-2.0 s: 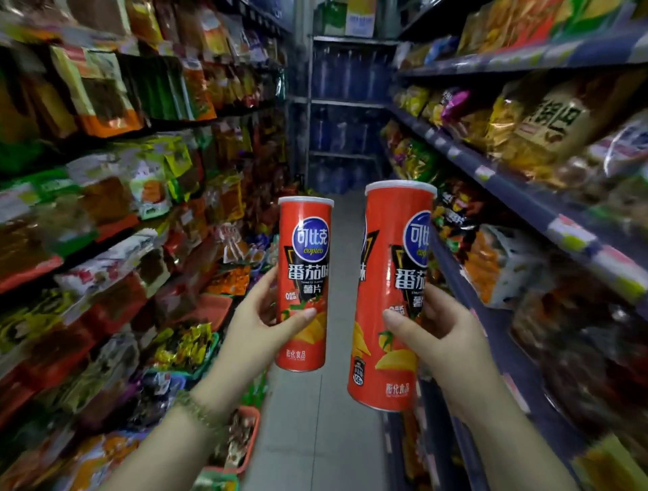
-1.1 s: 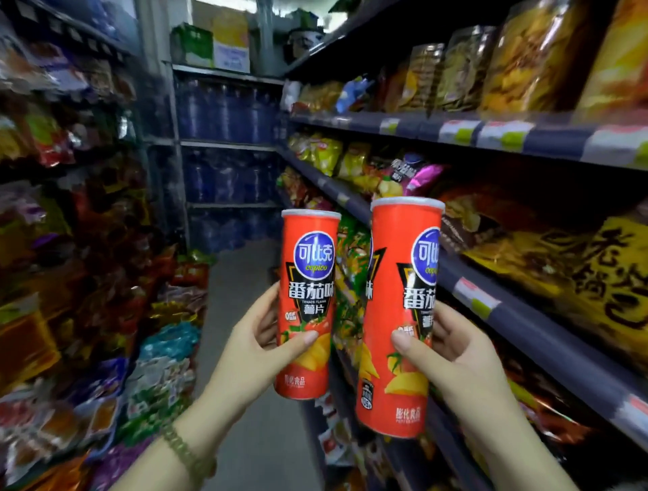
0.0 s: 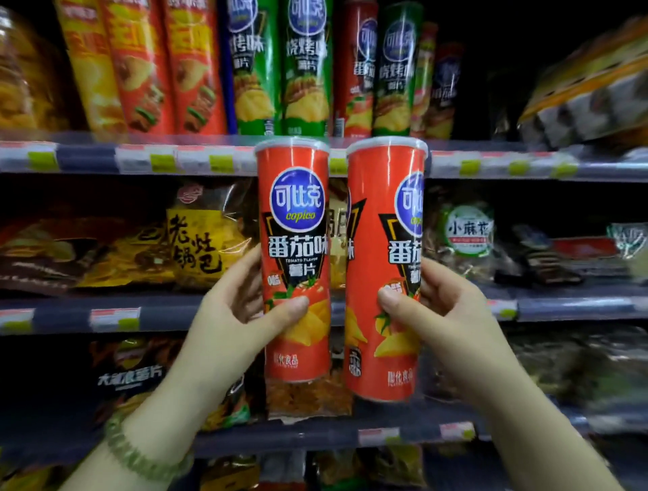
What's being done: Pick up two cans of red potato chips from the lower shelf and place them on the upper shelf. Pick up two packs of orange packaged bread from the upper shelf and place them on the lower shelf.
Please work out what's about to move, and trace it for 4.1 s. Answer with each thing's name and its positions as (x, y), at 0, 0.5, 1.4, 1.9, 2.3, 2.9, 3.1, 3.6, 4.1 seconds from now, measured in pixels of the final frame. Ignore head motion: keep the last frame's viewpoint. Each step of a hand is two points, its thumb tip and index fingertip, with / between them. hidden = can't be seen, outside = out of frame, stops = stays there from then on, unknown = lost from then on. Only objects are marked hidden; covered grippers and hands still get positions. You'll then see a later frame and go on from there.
red Copico tomato chip can: (296, 259) (379, 37) (369, 58) (369, 56) (371, 55) (395, 65) (395, 65) hidden hidden
red Copico tomato chip can: (385, 269) (440, 63) (412, 61) (408, 62) (409, 64) (405, 74) stops
orange Daliyuan bread pack with white wrappers: (592, 89) (592, 89) (592, 89) (592, 89) (592, 89) (592, 89) (592, 89) (612, 86) (606, 86)
left hand: (303, 311)/(278, 249) (395, 81)/(350, 45) (369, 87)/(340, 55) (380, 104)/(343, 54) (383, 105)/(344, 53) (531, 109)/(506, 81) (589, 95)/(564, 80) (594, 73)/(553, 76) (572, 80)/(558, 110)
right hand: (383, 302)/(379, 265) (445, 89)/(432, 82) (400, 92)/(406, 78) (399, 97)/(419, 65) (398, 98)/(423, 66) (564, 86)/(588, 63) outside outside outside

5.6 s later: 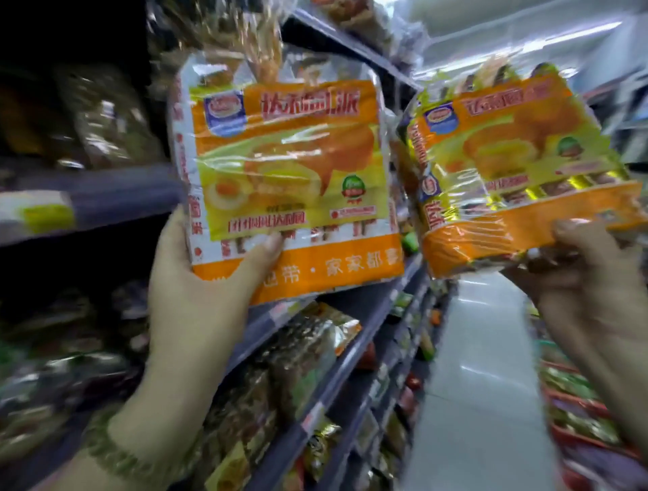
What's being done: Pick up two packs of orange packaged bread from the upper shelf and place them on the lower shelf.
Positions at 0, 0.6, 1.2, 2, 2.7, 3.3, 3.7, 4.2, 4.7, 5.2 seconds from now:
orange Daliyuan bread pack with white wrappers: (287, 177) (450, 231) (482, 242) (500, 207) (484, 183) (495, 157) (483, 145) (475, 136) (476, 128) hidden
orange Daliyuan bread pack with yellow wrappers: (518, 170) (548, 226) (557, 245) (550, 196) (513, 171) (513, 155) (496, 143) (477, 132) (469, 124) (458, 127)

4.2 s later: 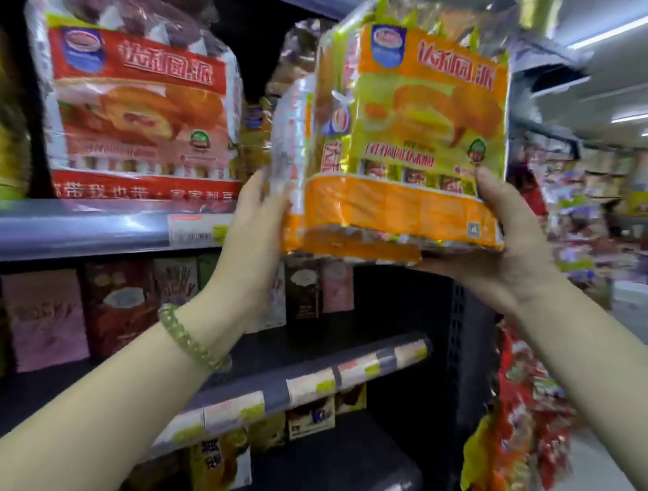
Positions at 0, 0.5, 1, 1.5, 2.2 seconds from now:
orange Daliyuan bread pack with white wrappers: (294, 167) (317, 100) hidden hidden hidden
orange Daliyuan bread pack with yellow wrappers: (407, 137) (403, 89) (345, 117) (322, 133) (318, 141)
left hand: (300, 177)/(285, 169) (355, 101)/(295, 61) (309, 165)/(302, 85) (305, 182)/(285, 110) (297, 172)/(280, 131)
right hand: (473, 178)/(426, 175) (440, 124)/(412, 131) (366, 151)/(367, 142) (342, 160)/(359, 134) (344, 169)/(360, 145)

